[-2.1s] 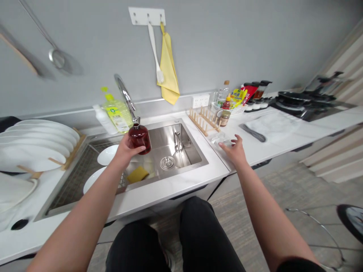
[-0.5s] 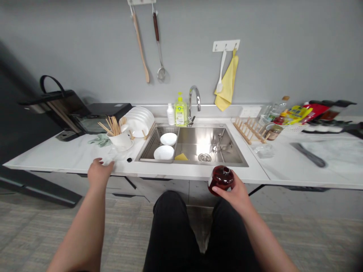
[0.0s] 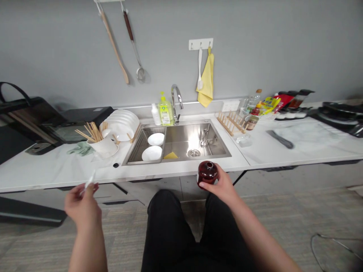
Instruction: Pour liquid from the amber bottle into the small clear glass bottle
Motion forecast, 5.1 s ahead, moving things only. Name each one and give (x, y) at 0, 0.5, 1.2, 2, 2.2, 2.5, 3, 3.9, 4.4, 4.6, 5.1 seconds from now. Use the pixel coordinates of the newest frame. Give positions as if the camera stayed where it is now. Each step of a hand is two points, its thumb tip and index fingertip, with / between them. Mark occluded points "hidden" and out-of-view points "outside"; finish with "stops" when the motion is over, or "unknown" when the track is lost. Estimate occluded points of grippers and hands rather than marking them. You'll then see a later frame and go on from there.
amber bottle: (208, 173) (209, 205) (212, 219) (212, 227) (211, 224) (212, 224) (211, 225) stops
white pump dispenser top: (123, 180) (182, 203) (211, 226) (212, 237) (207, 223) (209, 220) (208, 220) (210, 220) (211, 221) (212, 223) (209, 220)
right hand: (199, 183)/(205, 166) (202, 221)/(205, 193) (204, 239)/(207, 207) (205, 248)/(205, 214) (205, 244)/(206, 212) (206, 241)/(206, 211) (204, 245)/(206, 213) stops

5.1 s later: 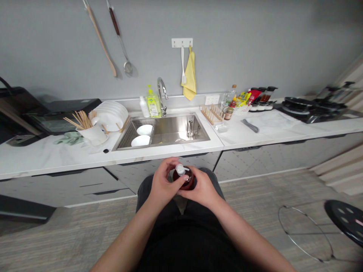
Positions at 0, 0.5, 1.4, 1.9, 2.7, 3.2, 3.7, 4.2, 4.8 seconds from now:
amber bottle: (184, 179) (185, 181) (151, 152) (146, 144) (168, 144) (172, 148) (172, 146) (178, 146) (180, 145)
white pump dispenser top: (180, 169) (181, 168) (147, 143) (142, 136) (166, 137) (168, 138) (167, 136) (171, 135) (171, 132)
left hand: (185, 175)/(178, 160) (183, 173)/(180, 160) (159, 152)/(147, 144) (153, 144)/(142, 138) (173, 145)/(165, 136) (173, 140)/(169, 138) (172, 140)/(164, 128) (175, 137)/(169, 125) (178, 133)/(172, 126)
right hand: (178, 193)/(180, 172) (177, 195)/(179, 175) (185, 140)/(190, 144) (187, 138)/(194, 142) (168, 152)/(168, 135) (168, 156)/(168, 139) (169, 156)/(169, 138) (173, 155)/(174, 138) (176, 153)/(177, 137)

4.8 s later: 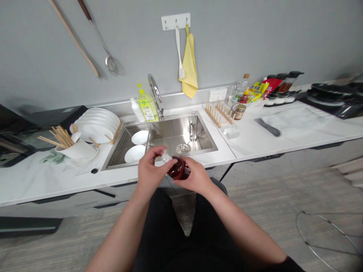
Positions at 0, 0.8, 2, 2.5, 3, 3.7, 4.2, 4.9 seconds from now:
amber bottle: (179, 168) (183, 164) (227, 141) stops
white pump dispenser top: (166, 156) (154, 147) (162, 145) (161, 146) (155, 149) (165, 189) (175, 207) (176, 228)
small clear glass bottle: (230, 131) (230, 131) (230, 131) (232, 128) (222, 148) (192, 207) (179, 213) (179, 232)
left hand: (175, 159)/(166, 148) (160, 147)/(151, 139) (164, 144)/(159, 144) (163, 144)/(158, 144) (157, 147)/(154, 146) (172, 194)/(165, 177) (179, 210)/(182, 201) (180, 243)/(175, 207)
right hand: (174, 182)/(175, 158) (178, 178)/(183, 155) (231, 143)/(238, 133) (229, 133)/(234, 126) unknown

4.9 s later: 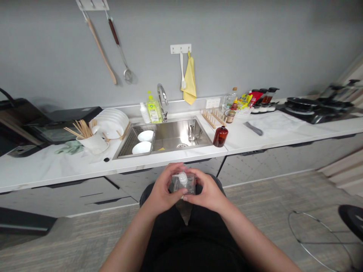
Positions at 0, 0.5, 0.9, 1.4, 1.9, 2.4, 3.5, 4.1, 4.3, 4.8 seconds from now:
white pump dispenser top: (183, 178) (180, 183) (183, 179) (184, 176) (183, 175) (182, 176) (239, 130) (230, 121) stops
small clear glass bottle: (184, 184) (184, 189) (185, 186) (185, 183) (185, 184) (186, 185) (236, 136) (228, 127) stops
left hand: (185, 188)/(182, 165) (183, 189)/(180, 166) (182, 182)/(178, 165) (181, 183)/(175, 165) (186, 183)/(181, 165) (188, 183)/(183, 168) (163, 151)/(159, 146) stops
right hand: (182, 198)/(183, 173) (181, 204)/(180, 177) (183, 200)/(184, 176) (184, 196)/(186, 173) (184, 196)/(186, 172) (184, 199)/(184, 174) (238, 135)/(247, 132) (233, 131)/(243, 128) (237, 148)/(241, 146) (181, 147)/(183, 147)

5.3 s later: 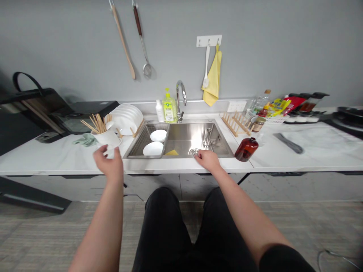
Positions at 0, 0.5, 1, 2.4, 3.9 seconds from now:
small clear glass bottle: (109, 150) (104, 149) (169, 184) (203, 194) (200, 198)
white pump dispenser top: hidden hidden (160, 178) (199, 189) (197, 197)
left hand: (118, 147)/(108, 147) (110, 149)/(95, 149) (167, 188)/(161, 176) (204, 198)/(191, 173) (201, 204)/(196, 176)
right hand: (196, 156)/(200, 159) (197, 156)/(200, 159) (186, 186)/(186, 169) (195, 211)/(202, 188) (194, 215)/(199, 190)

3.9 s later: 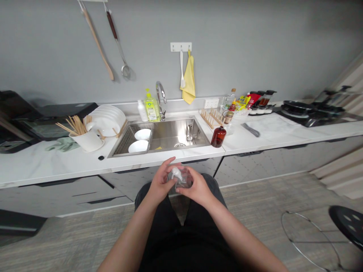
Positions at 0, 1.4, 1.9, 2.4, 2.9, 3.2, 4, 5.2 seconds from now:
small clear glass bottle: (182, 179) (181, 179) (184, 178) (191, 168) (194, 156) (188, 152) (181, 148) (213, 148)
white pump dispenser top: (176, 173) (164, 160) (168, 161) (177, 154) (173, 143) (155, 145) (92, 160) hidden
left hand: (179, 177)/(175, 159) (168, 162)/(162, 154) (172, 163)/(166, 157) (181, 156)/(175, 152) (176, 144)/(169, 142) (156, 145)/(151, 143) (92, 156)/(87, 161) (198, 142)/(192, 131)
right hand: (176, 190)/(179, 170) (176, 190)/(180, 168) (178, 189)/(183, 167) (186, 177)/(189, 159) (190, 164)/(193, 148) (183, 159)/(186, 146) (178, 154)/(182, 145) (208, 153)/(212, 144)

